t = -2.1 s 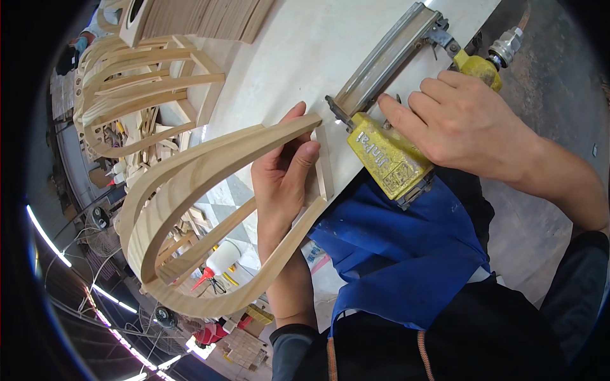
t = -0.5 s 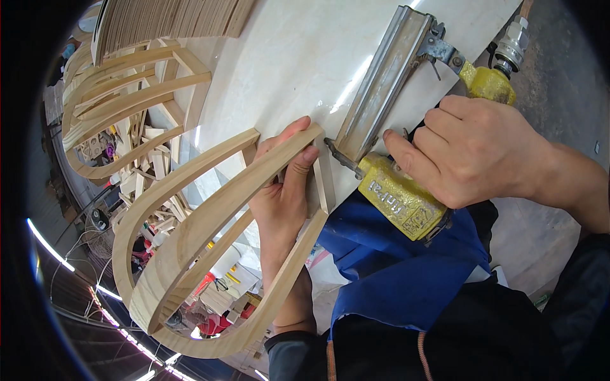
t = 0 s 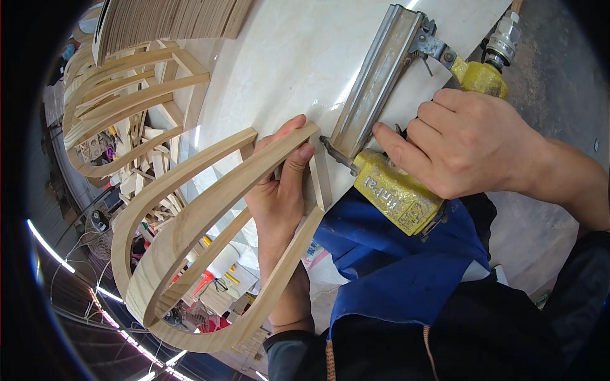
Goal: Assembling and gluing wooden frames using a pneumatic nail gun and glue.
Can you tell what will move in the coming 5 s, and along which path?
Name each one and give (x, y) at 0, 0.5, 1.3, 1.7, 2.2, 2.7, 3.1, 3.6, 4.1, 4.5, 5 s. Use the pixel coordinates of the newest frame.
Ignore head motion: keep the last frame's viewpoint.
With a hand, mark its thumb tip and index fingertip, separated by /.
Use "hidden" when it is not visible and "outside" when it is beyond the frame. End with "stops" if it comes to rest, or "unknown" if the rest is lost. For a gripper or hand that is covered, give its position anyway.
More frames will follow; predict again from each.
yellow pneumatic nail gun: (410, 148) (410, 146) (375, 23) outside stops
arched wooden frame: (208, 233) (207, 234) (208, 236) (207, 238) (202, 245) (182, 239) (180, 226) (176, 234) stops
short wooden slat: hidden hidden hidden hidden (173, 153) (173, 153) (179, 136) (236, 257) (337, 263) (365, 246) (371, 240)
left hand: (309, 146)/(303, 124) (310, 145)/(305, 123) (314, 142)/(304, 116) (313, 147)/(296, 111) (291, 236)/(277, 227) (190, 153)/(172, 147) (191, 144)/(175, 135) (265, 243)/(230, 254) (356, 267)/(319, 243) (315, 260)/(313, 255) (317, 275)/(334, 273)
right hand: (410, 135)/(405, 125) (414, 133)/(410, 126) (405, 22)/outside (369, 73)/(321, 40) (324, 137)/(311, 120) (321, 171)/(309, 158) (336, 160)/(317, 150) (350, 165)/(334, 163) (349, 258)/(336, 249) (387, 219)/(358, 218) (391, 208)/(365, 208)

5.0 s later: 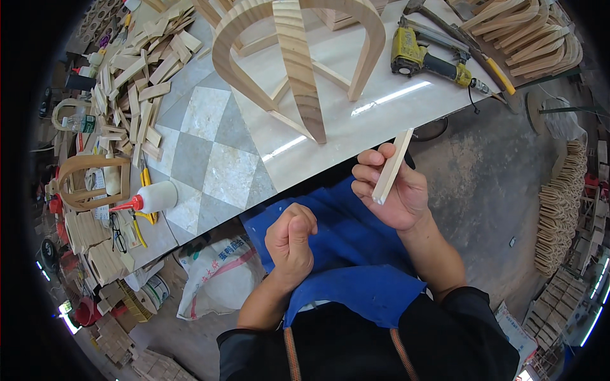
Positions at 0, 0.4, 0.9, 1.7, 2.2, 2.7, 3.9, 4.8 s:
arched wooden frame: (297, 62) (297, 62) (293, 63) (307, 82) (297, 83) (296, 81) (285, 77) (291, 76)
short wooden slat: (393, 167) (380, 165) (371, 136) (357, 121) (354, 121) (349, 124) (350, 116) (355, 117)
left hand: (300, 220)/(310, 229) (316, 206)/(316, 189) (322, 158)/(326, 134) (331, 159)/(333, 136) (327, 161)/(331, 138) (327, 159)/(331, 140) (332, 154)/(337, 139) (334, 155)/(340, 140)
right hand: (401, 158)/(390, 149) (387, 164)/(378, 156) (388, 141)/(379, 131) (352, 136)/(351, 133) (349, 137)/(348, 134) (350, 138)/(345, 133) (534, 316)/(544, 321) (442, 262)/(445, 267)

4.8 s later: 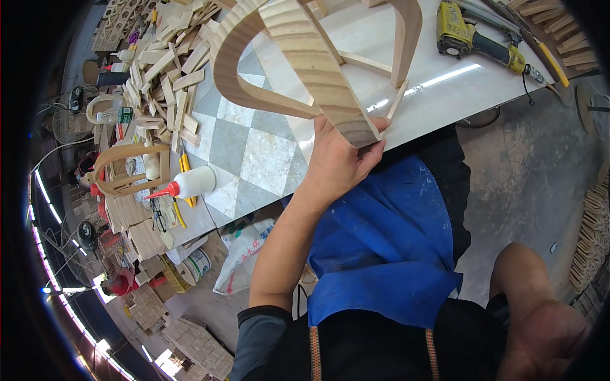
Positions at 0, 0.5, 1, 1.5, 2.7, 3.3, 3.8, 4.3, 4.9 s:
yellow pneumatic nail gun: hidden hidden hidden hidden (449, 46) (463, 166) (459, 156) stops
arched wooden frame: (315, 62) (290, 64) (277, 72) (275, 74) (291, 62) (282, 74) (284, 77) (281, 84) (281, 75)
short wooden slat: (396, 103) (387, 112) (383, 112) (381, 112) (386, 107) (387, 107) (382, 108) stops
right hand: (473, 284)/(472, 294) (412, 118)/(400, 106) (394, 124)/(387, 120) (390, 124)/(385, 120) (486, 73)/(484, 54) (451, 181)/(436, 179) (440, 162)/(423, 168) unknown

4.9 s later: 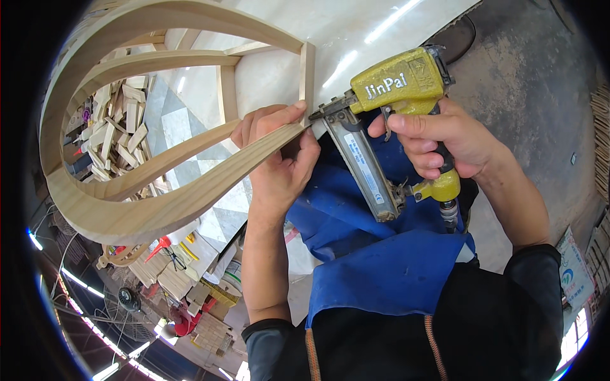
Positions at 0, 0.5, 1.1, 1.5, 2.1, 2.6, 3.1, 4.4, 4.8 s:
yellow pneumatic nail gun: (400, 119) (399, 119) (428, 70) (414, 55) (390, 110) stops
arched wooden frame: (172, 119) (172, 119) (182, 118) (183, 136) (175, 146) stops
short wooden slat: (307, 82) (307, 83) (306, 99) stops
left hand: (307, 134)/(305, 108) (307, 135)/(304, 110) (286, 150)/(283, 115) (262, 117)/(262, 75) (298, 83)/(292, 52) (299, 88)/(293, 52) (299, 89)/(294, 54) (299, 86)/(297, 56) (301, 84)/(300, 55)
right hand: (393, 122)/(377, 137) (390, 122)/(376, 138) (453, 75)/(436, 36) (424, 52)/(404, 28) (407, 99)/(390, 77) (403, 100)/(388, 80) (398, 98)/(380, 75) (403, 99)/(388, 80) (406, 91)/(389, 76)

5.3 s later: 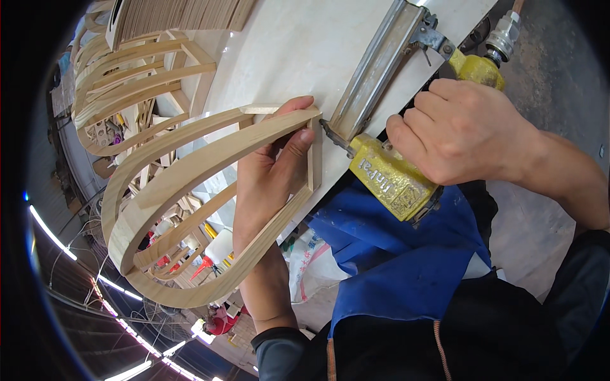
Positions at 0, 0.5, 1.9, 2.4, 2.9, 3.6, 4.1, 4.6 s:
yellow pneumatic nail gun: (405, 133) (409, 138) outside stops
arched wooden frame: (207, 200) (207, 204) (237, 128) (234, 137) (229, 155) (210, 207) (210, 207) (211, 190)
left hand: (311, 133)/(309, 104) (313, 134)/(312, 105) (331, 102)/(327, 92) (326, 107)/(326, 94) (303, 112)/(304, 93) (370, 221)/(372, 222) (378, 224)/(378, 200) (319, 183)/(302, 173)

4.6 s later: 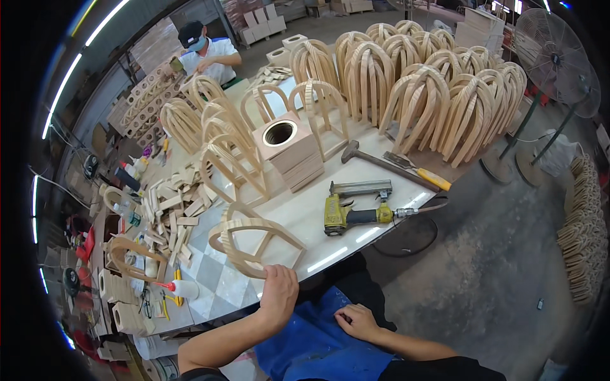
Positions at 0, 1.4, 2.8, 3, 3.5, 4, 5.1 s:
arched wooden frame: (253, 243) (237, 263) (186, 345) (188, 347) (171, 335) (191, 309) (191, 312)
white glue bottle with red nozzle: (184, 289) (184, 289) (185, 282) (188, 282) (216, 264) (212, 307) (215, 293)
left hand: (289, 279)/(282, 272) (299, 297)/(296, 285) (241, 364)/(214, 353) (245, 365)/(216, 353) (233, 362)/(201, 335) (248, 336)/(209, 301) (251, 340)/(215, 301)
right hand: (339, 316)/(339, 315) (361, 315)/(365, 311) (193, 270)/(192, 287) (193, 269)/(195, 281) (227, 261)/(232, 232) (245, 343)/(239, 247) (232, 303)/(245, 250)

